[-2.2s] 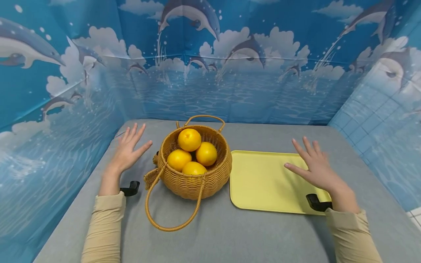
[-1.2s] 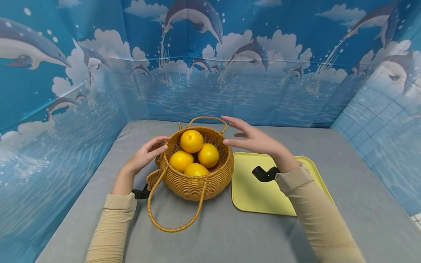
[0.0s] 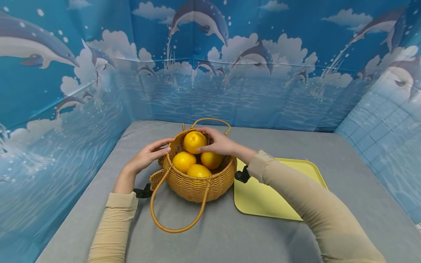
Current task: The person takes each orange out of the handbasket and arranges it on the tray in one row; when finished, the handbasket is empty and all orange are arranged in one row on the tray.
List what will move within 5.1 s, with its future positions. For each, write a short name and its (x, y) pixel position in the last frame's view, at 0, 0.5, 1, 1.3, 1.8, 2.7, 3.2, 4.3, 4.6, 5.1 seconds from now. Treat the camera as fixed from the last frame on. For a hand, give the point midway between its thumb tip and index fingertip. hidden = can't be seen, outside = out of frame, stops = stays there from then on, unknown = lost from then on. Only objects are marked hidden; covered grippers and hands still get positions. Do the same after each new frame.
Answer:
orange: (195, 142) (195, 142) (195, 144) (195, 145) (195, 147) (195, 152) (216, 138) (249, 146) (247, 151) (244, 156)
right hand: (203, 139) (201, 140) (202, 140) (202, 141) (202, 144) (201, 149) (224, 135) (258, 146) (256, 149) (252, 154)

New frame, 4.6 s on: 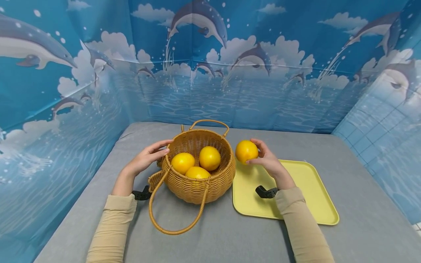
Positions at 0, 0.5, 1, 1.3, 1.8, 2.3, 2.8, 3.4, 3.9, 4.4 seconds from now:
right hand: (255, 151) (251, 155) (250, 157) (251, 157) (252, 157) (260, 147) (255, 136) (229, 132) (216, 142) (208, 153)

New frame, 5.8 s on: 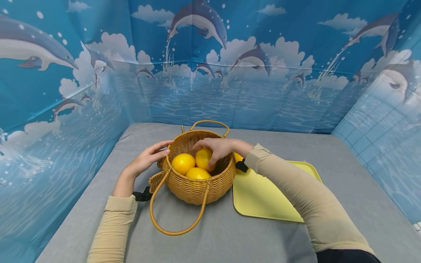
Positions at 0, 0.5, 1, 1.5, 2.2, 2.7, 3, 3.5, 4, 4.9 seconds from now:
orange: (206, 159) (206, 161) (208, 164) (207, 165) (207, 164) (205, 163) (206, 156) (220, 141) (244, 141) (265, 151)
right hand: (207, 158) (209, 162) (207, 159) (209, 164) (210, 166) (208, 161) (209, 153) (225, 137) (249, 135) (273, 144)

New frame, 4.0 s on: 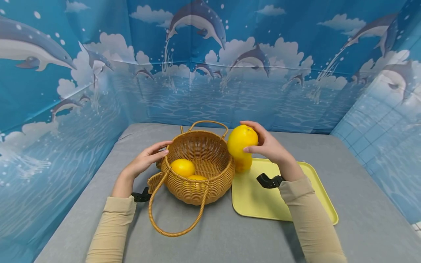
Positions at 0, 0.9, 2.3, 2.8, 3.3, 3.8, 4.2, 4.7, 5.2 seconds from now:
orange: (243, 142) (265, 152) (265, 161) stops
right hand: (248, 136) (272, 144) (271, 154) (270, 152) (270, 157) (270, 157) (270, 157) (271, 156) (275, 143)

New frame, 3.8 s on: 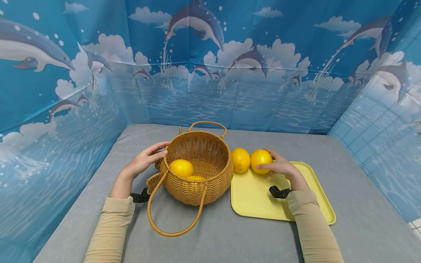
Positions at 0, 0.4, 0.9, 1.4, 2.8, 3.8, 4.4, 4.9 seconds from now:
right hand: (268, 157) (268, 157) (269, 156) (273, 143) (190, 146) (187, 159) (186, 164) (185, 163)

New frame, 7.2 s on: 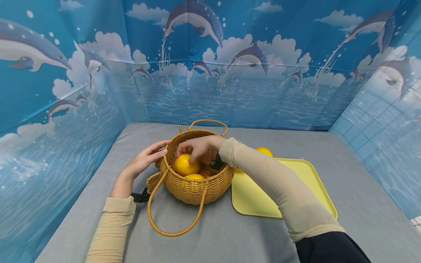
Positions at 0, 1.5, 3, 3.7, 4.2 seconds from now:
orange: (187, 165) (193, 161) (249, 136) (285, 150) (288, 155)
right hand: (190, 160) (197, 161) (254, 134) (291, 147) (296, 151)

